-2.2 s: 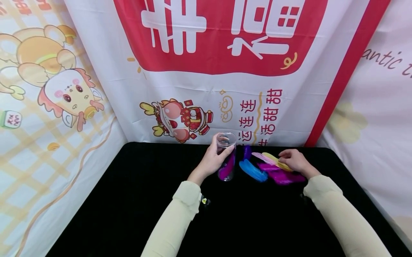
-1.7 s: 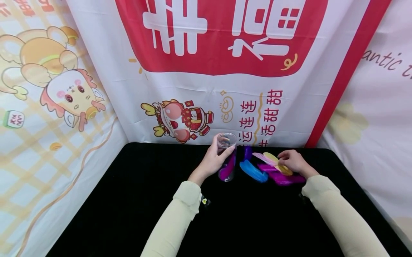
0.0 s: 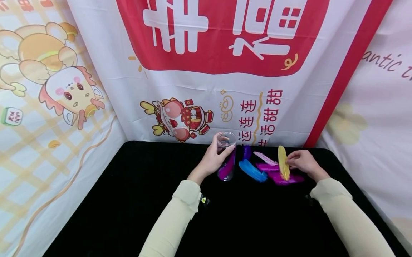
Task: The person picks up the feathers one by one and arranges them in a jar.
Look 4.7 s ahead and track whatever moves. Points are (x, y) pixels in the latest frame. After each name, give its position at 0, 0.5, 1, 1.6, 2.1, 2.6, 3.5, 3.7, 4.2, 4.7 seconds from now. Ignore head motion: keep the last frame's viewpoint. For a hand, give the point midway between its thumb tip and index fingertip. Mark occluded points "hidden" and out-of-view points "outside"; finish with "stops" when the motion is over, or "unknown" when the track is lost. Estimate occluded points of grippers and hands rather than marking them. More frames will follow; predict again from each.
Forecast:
yellow feather: (283, 163) (285, 159) (284, 156) (282, 154) (281, 153) (280, 151) (276, 148) (275, 146) (274, 144) (273, 140)
right hand: (282, 161) (284, 157) (283, 154) (282, 152) (280, 150) (279, 149) (274, 144) (274, 144) (274, 142) (272, 139)

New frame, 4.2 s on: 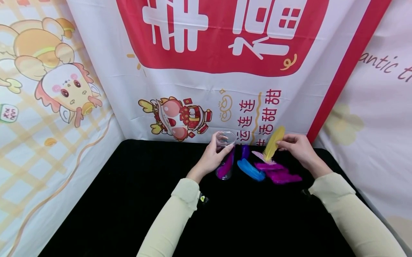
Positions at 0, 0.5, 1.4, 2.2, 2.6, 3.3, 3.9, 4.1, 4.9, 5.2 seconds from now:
yellow feather: (273, 143) (272, 140) (268, 136) (263, 130) (261, 125) (256, 120) (252, 116) (250, 116) (246, 119) (245, 120)
right hand: (272, 142) (271, 139) (267, 134) (262, 128) (260, 123) (256, 116) (252, 115) (250, 115) (246, 118) (244, 119)

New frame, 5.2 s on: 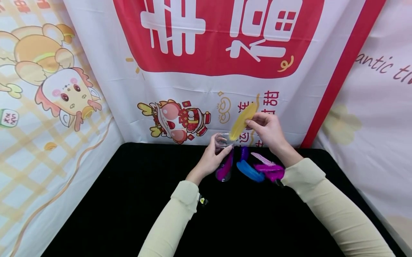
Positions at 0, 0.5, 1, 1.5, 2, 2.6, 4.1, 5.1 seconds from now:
yellow feather: (243, 121) (239, 123) (235, 125) (231, 129) (230, 132) (227, 139) (222, 164) (222, 164)
right hand: (242, 120) (239, 121) (234, 122) (231, 128) (229, 131) (227, 135) (237, 134) (248, 136)

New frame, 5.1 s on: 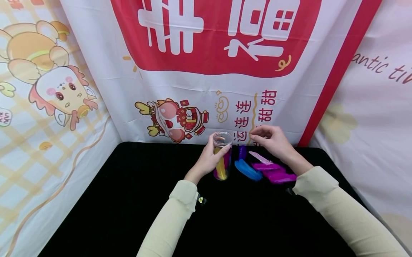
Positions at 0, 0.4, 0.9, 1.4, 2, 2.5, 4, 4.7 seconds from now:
right hand: (247, 135) (253, 137) (263, 139) (269, 141) (274, 146) (279, 151) (288, 165) (290, 172)

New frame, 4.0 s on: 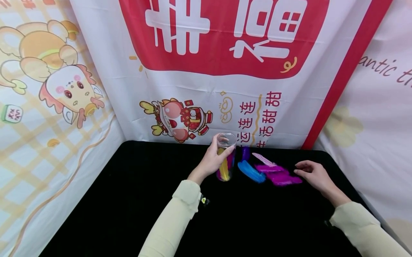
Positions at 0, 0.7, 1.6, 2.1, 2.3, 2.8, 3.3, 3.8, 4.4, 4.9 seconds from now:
magenta feather: (286, 180) (286, 180) (286, 180) (284, 179) (283, 178) (282, 177) (280, 176) (279, 175) (281, 173) (281, 171)
right hand: (291, 167) (294, 174) (295, 179) (290, 175) (289, 174) (288, 171) (284, 170) (283, 168) (283, 163) (283, 161)

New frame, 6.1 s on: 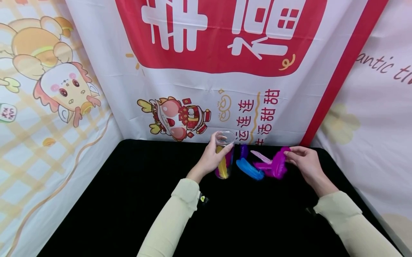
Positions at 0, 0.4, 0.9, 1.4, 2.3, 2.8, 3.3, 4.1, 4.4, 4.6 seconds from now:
magenta feather: (279, 163) (278, 159) (276, 155) (273, 152) (266, 143) (262, 138) (259, 134) (249, 127) (245, 124) (243, 123)
right hand: (281, 151) (280, 147) (279, 143) (276, 140) (268, 131) (265, 124) (263, 120) (254, 114) (250, 111) (248, 111)

